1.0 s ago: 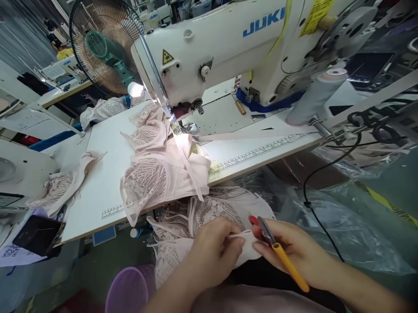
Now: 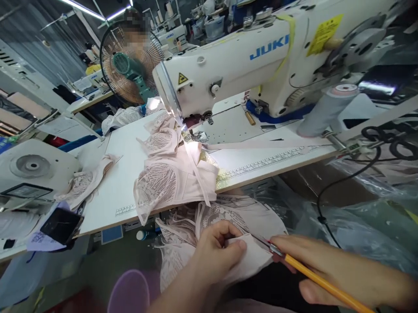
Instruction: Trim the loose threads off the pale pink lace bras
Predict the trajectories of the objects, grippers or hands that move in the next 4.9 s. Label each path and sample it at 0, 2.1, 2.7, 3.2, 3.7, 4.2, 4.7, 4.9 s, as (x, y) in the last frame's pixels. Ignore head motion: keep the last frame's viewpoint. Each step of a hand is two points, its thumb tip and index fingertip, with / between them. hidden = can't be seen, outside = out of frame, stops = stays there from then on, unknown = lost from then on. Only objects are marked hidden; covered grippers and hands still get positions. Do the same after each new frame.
scissors with orange and red handles: (285, 256) (274, 248) (273, 247) (272, 245) (274, 248) (270, 248) (270, 251) (271, 252)
pale pink lace bra piece: (247, 257) (233, 256) (230, 263) (247, 262) (239, 259) (223, 261) stops
left hand: (256, 243)/(240, 244) (230, 238)/(222, 240) (235, 241)/(221, 241) (250, 258)/(243, 255) (238, 244)/(232, 244) (231, 239)/(222, 240) stops
right hand: (300, 292)/(285, 274) (272, 274)/(286, 260) unknown

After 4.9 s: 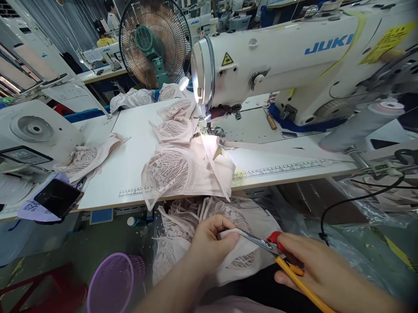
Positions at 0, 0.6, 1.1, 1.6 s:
scissors with orange and red handles: (278, 255) (280, 255) (280, 254) (271, 249)
right hand: (267, 268)/(286, 266) (267, 269)/(286, 266) (268, 263)/(295, 271) (250, 249)/(275, 258)

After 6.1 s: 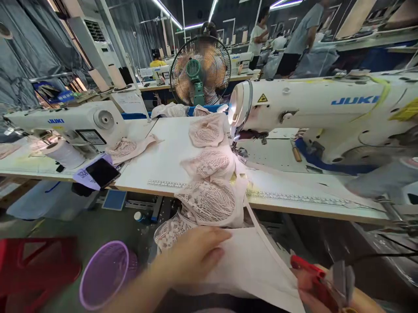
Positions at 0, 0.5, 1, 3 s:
pale pink lace bra piece: (232, 261) (235, 270) (232, 274) (250, 263)
left hand: (216, 251)/(228, 237) (252, 254)/(234, 254) (249, 254)/(235, 258) (234, 241)/(237, 251)

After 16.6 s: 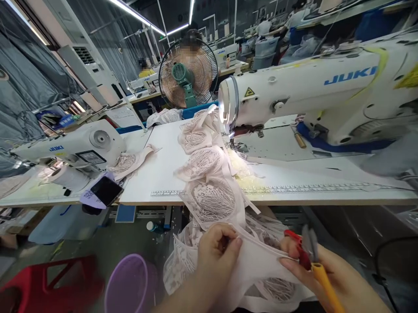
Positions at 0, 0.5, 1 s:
scissors with orange and red handles: (310, 259) (313, 256) (340, 262)
pale pink lace bra piece: (255, 268) (251, 268) (265, 264)
left hand: (239, 240)/(235, 243) (238, 238)/(226, 233) (247, 227)/(227, 215)
right hand: (278, 255)/(288, 262) (277, 253)/(290, 263) (293, 245)/(300, 253)

